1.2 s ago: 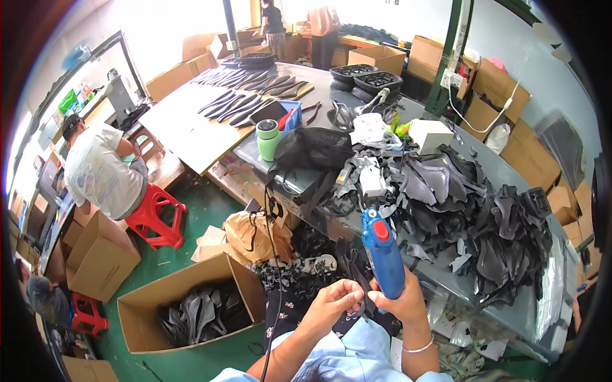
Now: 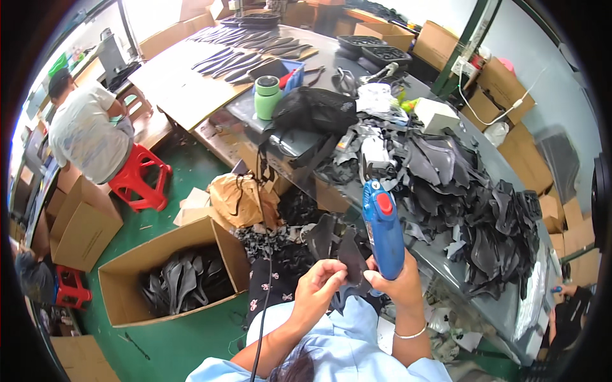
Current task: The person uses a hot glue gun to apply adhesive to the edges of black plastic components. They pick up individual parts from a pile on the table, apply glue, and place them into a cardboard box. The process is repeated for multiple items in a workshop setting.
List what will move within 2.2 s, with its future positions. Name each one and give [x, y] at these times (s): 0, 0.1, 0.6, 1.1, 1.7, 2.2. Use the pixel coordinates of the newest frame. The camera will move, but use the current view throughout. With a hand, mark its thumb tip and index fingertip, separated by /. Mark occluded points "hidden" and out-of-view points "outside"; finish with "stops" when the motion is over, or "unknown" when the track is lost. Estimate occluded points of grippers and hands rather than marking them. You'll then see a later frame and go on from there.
blue handheld glue gun tool: [383, 231] [389, 231] [383, 236] [377, 238] [387, 227] [420, 224]
black V-shaped plastic piece: [346, 262] [352, 262] [353, 257] [345, 263] [370, 268] [349, 277]
left hand: [343, 273]/[344, 269] [349, 276]/[349, 269] [356, 278]/[357, 274] [347, 288]/[345, 284] [318, 294]/[313, 283] [318, 260]/[324, 251]
right hand: [367, 276]/[373, 246] [370, 276]/[376, 245] [369, 281]/[374, 249] [365, 281]/[372, 259] [377, 272]/[384, 248] [403, 260]/[410, 246]

